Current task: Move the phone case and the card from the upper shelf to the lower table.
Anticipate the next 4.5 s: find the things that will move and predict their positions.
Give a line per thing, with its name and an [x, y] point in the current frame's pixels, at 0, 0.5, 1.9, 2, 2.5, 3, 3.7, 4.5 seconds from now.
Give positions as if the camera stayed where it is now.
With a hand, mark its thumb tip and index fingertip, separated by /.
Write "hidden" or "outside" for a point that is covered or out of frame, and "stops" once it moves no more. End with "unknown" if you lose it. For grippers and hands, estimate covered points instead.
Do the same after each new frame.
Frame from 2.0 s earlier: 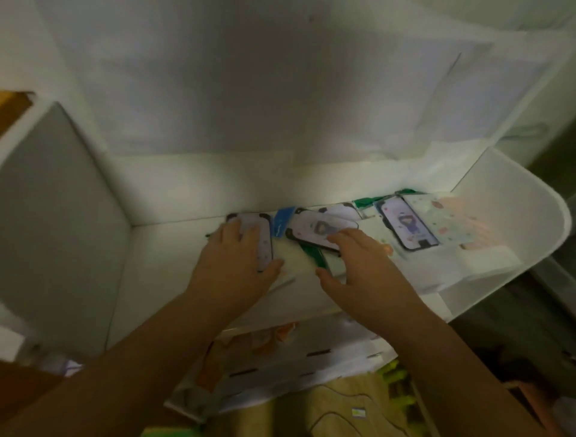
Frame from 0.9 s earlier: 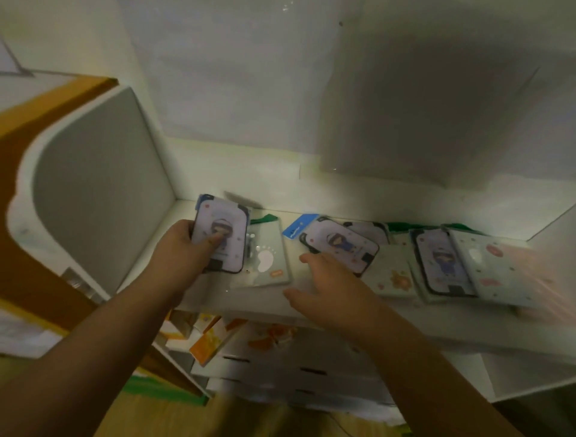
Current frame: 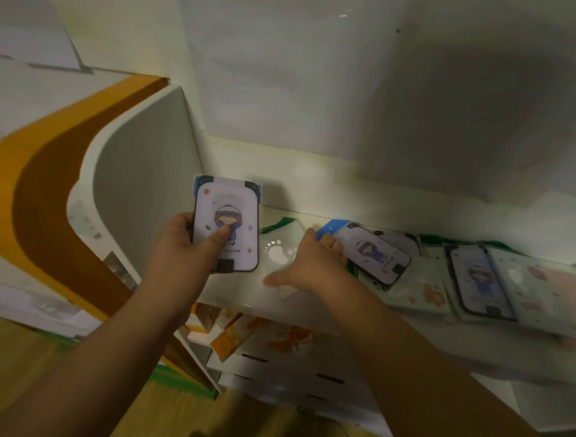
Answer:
purple cartoon phone case: [227, 223] [229, 222] outside outside outside outside outside [13, 175]
green footprint card with white bear: [284, 257] [306, 259] [8, 353] outside outside outside outside outside
left hand: [225, 224]/[216, 216] [220, 222]/[217, 214] outside outside outside outside outside outside
right hand: [264, 281]/[313, 226] [312, 240]/[318, 246] [111, 296]/[87, 307] [38, 316]/[12, 325] outside outside outside outside

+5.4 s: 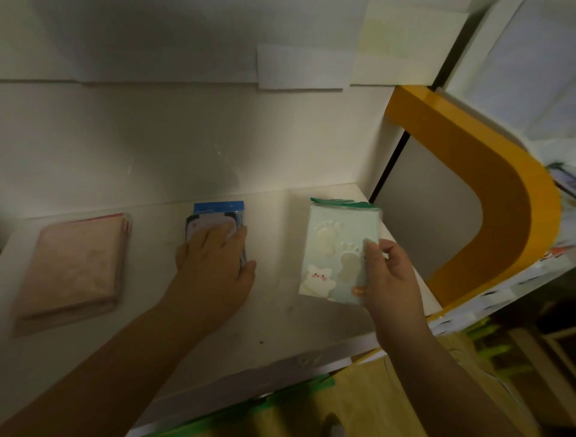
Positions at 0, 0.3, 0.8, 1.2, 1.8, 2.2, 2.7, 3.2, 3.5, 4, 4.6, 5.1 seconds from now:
green footprint card with white bear: [340, 252] [369, 246] [339, 230] stops
left hand: [252, 259]/[242, 224] [271, 259]/[262, 230] [270, 261]/[259, 234] [266, 253]/[256, 222] [363, 240]/[357, 198] outside/[568, 263] outside outside outside outside outside/[558, 173] [570, 201]/[509, 177]
right hand: [374, 242]/[364, 246] [394, 234]/[390, 237] [346, 223]/[366, 217] [345, 238]/[356, 223] [461, 263]/[491, 226] outside outside outside outside outside outside outside

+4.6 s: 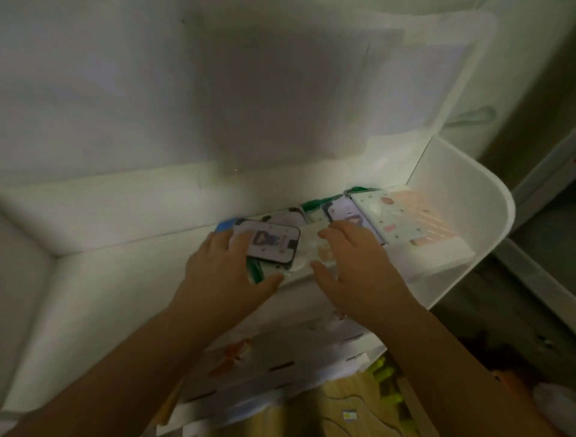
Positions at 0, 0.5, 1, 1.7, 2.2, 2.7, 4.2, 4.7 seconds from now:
purple cartoon phone case: [265, 241] [267, 238] [258, 240] [208, 269] [199, 265] [194, 252] hidden hidden
green footprint card with brown bear: [297, 258] [297, 258] [297, 258] [291, 260] [303, 249] [290, 229] hidden hidden
left hand: [285, 273]/[253, 224] [305, 256]/[248, 221] [272, 241]/[222, 207] [183, 243]/[195, 240] [179, 240]/[182, 239] [179, 232]/[169, 226] unknown
right hand: [313, 259]/[320, 239] [333, 252]/[329, 234] [331, 254]/[329, 233] [302, 279]/[282, 225] [302, 242]/[314, 234] [313, 210]/[310, 222] unknown

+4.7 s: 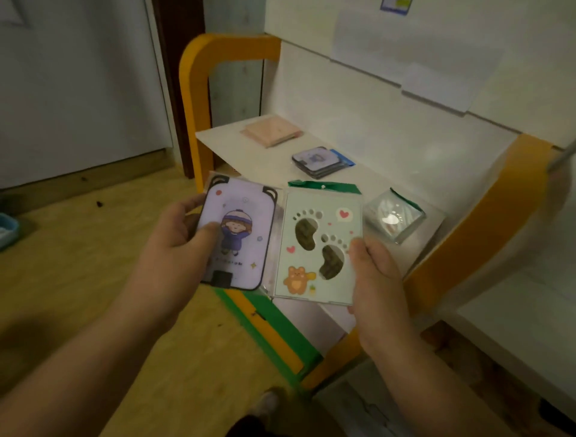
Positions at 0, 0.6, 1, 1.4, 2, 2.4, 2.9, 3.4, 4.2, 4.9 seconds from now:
purple cartoon phone case: [236, 233] [265, 158] [284, 150] [309, 149] [318, 164] [317, 156] [316, 155] [316, 155] [316, 155] hidden
green footprint card with brown bear: [319, 245] [321, 174] [337, 169] [351, 173] [336, 173] [350, 184] [388, 200] [387, 209] [396, 214] [396, 214]
left hand: [217, 218]/[211, 190] [253, 137]/[252, 126] [279, 134]/[278, 125] [307, 131]/[305, 122] [309, 155]/[317, 149] [312, 152]/[322, 140] [316, 149]/[332, 140] [321, 146]/[337, 139] [375, 169]/[399, 151] [534, 414]/outside
right hand: [356, 238]/[341, 247] [347, 174]/[335, 178] [361, 171]/[349, 170] [371, 174]/[361, 174] [351, 173]/[340, 176] [365, 181]/[356, 185] [389, 193]/[394, 203] [387, 202]/[410, 217] [420, 199]/[451, 196] outside

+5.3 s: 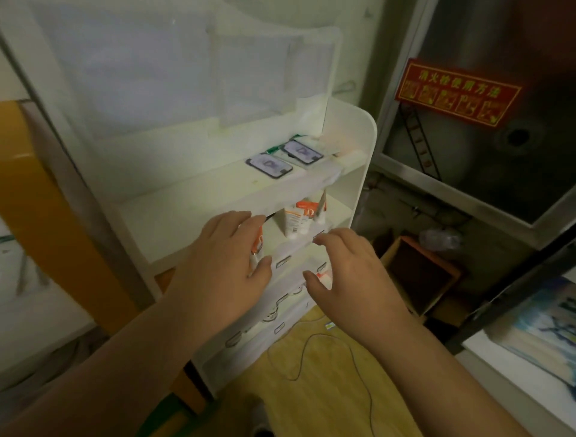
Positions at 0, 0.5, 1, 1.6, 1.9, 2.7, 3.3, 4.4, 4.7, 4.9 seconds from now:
purple cartoon phone case: [269, 165] [269, 165] [269, 165] [269, 165] [269, 165] [269, 165] [264, 165] [239, 153] [225, 162] [207, 179]
green footprint card with red bear face: [320, 146] [320, 146] [320, 146] [320, 146] [320, 146] [317, 138] [317, 134] [280, 143] [266, 145] [252, 161]
left hand: [269, 253]/[262, 209] [279, 183]/[275, 155] [284, 172]/[278, 150] [295, 151]/[287, 138] [294, 153]/[283, 137] [295, 144]/[271, 140] [289, 170]/[264, 160] [239, 139]/[238, 147] [223, 149]/[222, 152] [203, 165]/[201, 167]
right hand: [303, 273]/[313, 236] [307, 201]/[310, 177] [305, 173]/[308, 157] [315, 141]/[315, 137] [314, 143]/[325, 143] [321, 127]/[318, 132] [323, 120]/[319, 124] [288, 125]/[284, 129] [272, 128]/[272, 127] [261, 139]/[257, 145]

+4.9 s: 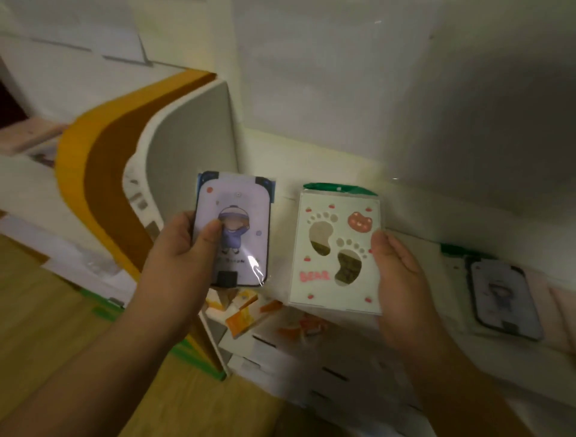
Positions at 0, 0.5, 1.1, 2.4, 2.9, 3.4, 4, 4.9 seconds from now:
purple cartoon phone case: [232, 230] outside outside outside [21, 127] [61, 144] [36, 133] [36, 133]
green footprint card with red bear face: [337, 250] [92, 294] outside [27, 153] [44, 157] [40, 157] [92, 166] [108, 164]
left hand: [216, 215]/[222, 214] outside outside outside [18, 117]/[27, 105] [55, 139]/[70, 137] [50, 135]/[71, 137] [46, 136]/[71, 134]
right hand: [378, 233]/[361, 237] [134, 271]/[112, 279] outside [43, 142]/[41, 143] [48, 149]/[60, 150] [50, 151]/[45, 153] [99, 155]/[102, 164] [97, 164]/[130, 157]

